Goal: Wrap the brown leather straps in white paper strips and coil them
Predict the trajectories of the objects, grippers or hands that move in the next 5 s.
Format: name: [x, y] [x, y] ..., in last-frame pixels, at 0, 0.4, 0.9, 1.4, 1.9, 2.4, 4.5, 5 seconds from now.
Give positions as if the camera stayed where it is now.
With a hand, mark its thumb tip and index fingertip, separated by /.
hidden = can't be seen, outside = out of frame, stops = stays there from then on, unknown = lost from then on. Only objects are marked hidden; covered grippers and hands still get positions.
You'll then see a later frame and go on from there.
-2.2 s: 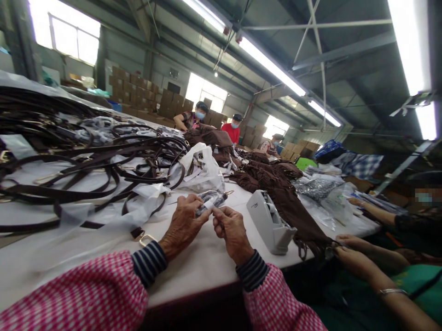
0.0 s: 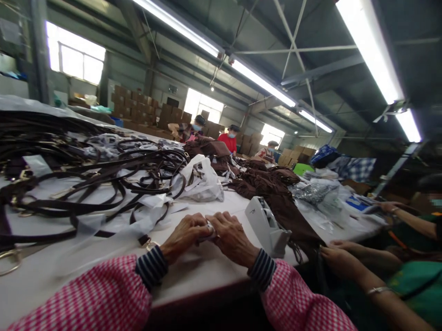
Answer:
coiled brown strap wrapped in white paper: [210, 228] [214, 230] [216, 232] [223, 230] [216, 246] hidden hidden hidden
long translucent white paper sleeve: [110, 243] [110, 243] [110, 243] [110, 243] [110, 243] [121, 223] [137, 291] outside
left hand: [215, 230]/[209, 238] [217, 230]/[214, 239] [218, 233]/[214, 243] [217, 226]/[213, 238] [218, 228]/[210, 245] [142, 237]/[146, 232] unknown
right hand: [211, 236]/[206, 219] [217, 230]/[211, 228] [218, 222]/[214, 234] [219, 235]/[217, 219] [223, 253]/[221, 245] unknown

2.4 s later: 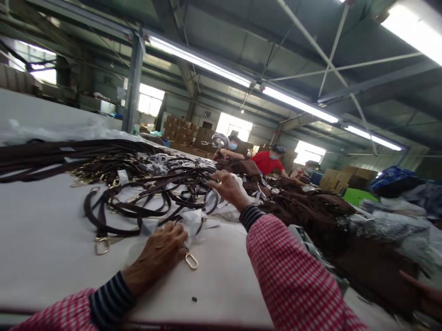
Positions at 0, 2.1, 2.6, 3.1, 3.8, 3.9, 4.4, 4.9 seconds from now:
long translucent white paper sleeve: [169, 230] [186, 298] [143, 329] outside outside [150, 328] [185, 257] [194, 281]
brown leather strap with gold clasps: [189, 246] [189, 246] [189, 246] [189, 246] [189, 246] [189, 246] [217, 235] [232, 280]

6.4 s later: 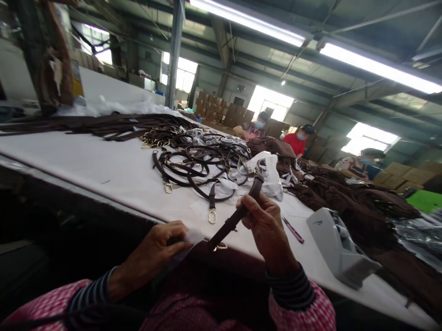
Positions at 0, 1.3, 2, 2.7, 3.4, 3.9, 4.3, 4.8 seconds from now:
long translucent white paper sleeve: [185, 248] [210, 272] [198, 261] [196, 265] [201, 261] [206, 255] stops
brown leather strap with gold clasps: [238, 216] [246, 219] [249, 207] [237, 212] [247, 208] [251, 203] [253, 202] [245, 205]
left hand: [193, 240]/[188, 250] [228, 268]/[222, 270] [210, 253]/[205, 263] [214, 249]/[206, 260] [220, 248]/[219, 251] [227, 234]/[222, 242] [230, 228]/[225, 240] [232, 218]/[229, 228]
right hand: [243, 195]/[243, 204] [254, 190]/[254, 198] [266, 176]/[266, 184] [255, 174]/[254, 184] [265, 174]/[265, 184] [267, 173]/[268, 184] [264, 173]/[265, 184] [252, 181]/[252, 193]

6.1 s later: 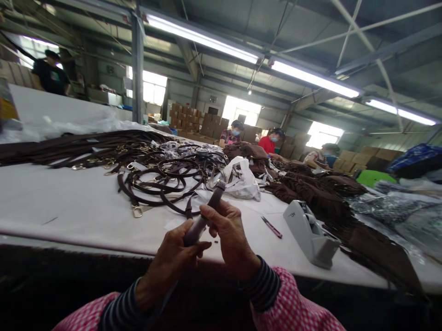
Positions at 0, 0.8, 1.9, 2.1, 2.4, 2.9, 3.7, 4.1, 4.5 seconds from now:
long translucent white paper sleeve: [191, 239] [181, 252] [188, 261] [187, 263] [182, 270] [182, 269] [185, 261] [176, 260] [171, 238]
brown leather strap with gold clasps: [211, 205] [206, 222] [206, 221] [206, 223] [204, 218] [206, 211] [219, 216] [208, 198] [209, 188]
left hand: [213, 240]/[207, 233] [206, 255]/[196, 253] [209, 262]/[204, 269] [205, 271]/[202, 287] [208, 254]/[201, 264] [206, 237]/[203, 250] [217, 233]/[210, 249] [197, 203]/[200, 221] [209, 185]/[196, 211]
right hand: [203, 205]/[208, 214] [217, 196]/[207, 201] [212, 196]/[209, 199] [210, 197]/[207, 200] [208, 196]/[205, 201] [211, 196]/[208, 198] [228, 177]/[213, 182] [230, 159]/[212, 165] [226, 150]/[205, 156]

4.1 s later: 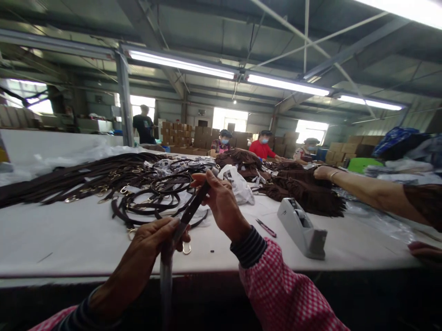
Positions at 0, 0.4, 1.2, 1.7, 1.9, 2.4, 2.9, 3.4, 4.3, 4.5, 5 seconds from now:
long translucent white paper sleeve: [166, 271] [158, 251] [138, 270] [147, 264] [156, 252] [174, 245] [163, 260] [179, 214] [179, 209] [176, 208] [215, 211]
brown leather strap with gold clasps: [191, 210] [192, 201] [186, 203] [190, 198] [178, 197] [199, 185] [207, 185] [202, 151] [192, 170] [186, 164] [209, 154]
left hand: [182, 216]/[188, 232] [188, 198]/[182, 223] [175, 210]/[168, 232] [183, 194]/[175, 217] [195, 179]/[189, 197] [210, 175]/[205, 188] [195, 192]/[190, 210] [208, 130]/[212, 144] [218, 125]/[218, 130] [215, 107]/[212, 115] [192, 108]/[186, 112]
right hand: [206, 173]/[192, 180] [205, 164]/[188, 172] [211, 170]/[195, 176] [210, 160]/[198, 162] unknown

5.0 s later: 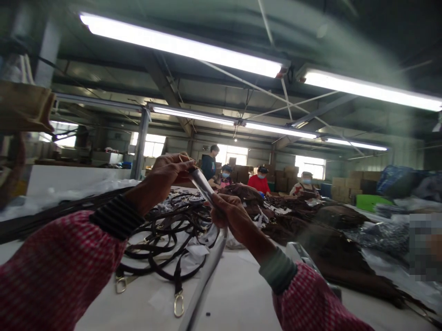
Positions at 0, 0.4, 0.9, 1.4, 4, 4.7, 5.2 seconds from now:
long translucent white paper sleeve: [214, 257] [200, 253] [208, 258] [210, 269] [287, 322] [283, 290] [294, 293]
brown leather strap with gold clasps: [211, 198] [208, 212] [215, 230] [218, 252] [287, 322] [286, 294] [288, 285]
left hand: [200, 162]/[195, 164] [208, 170]/[204, 176] [205, 187]/[198, 184] [200, 196]/[196, 190] unknown
right hand: [213, 193]/[207, 205] [203, 187]/[202, 200] [211, 194]/[210, 214] [210, 208]/[212, 224] outside [308, 314]/outside [309, 294]/[306, 329]

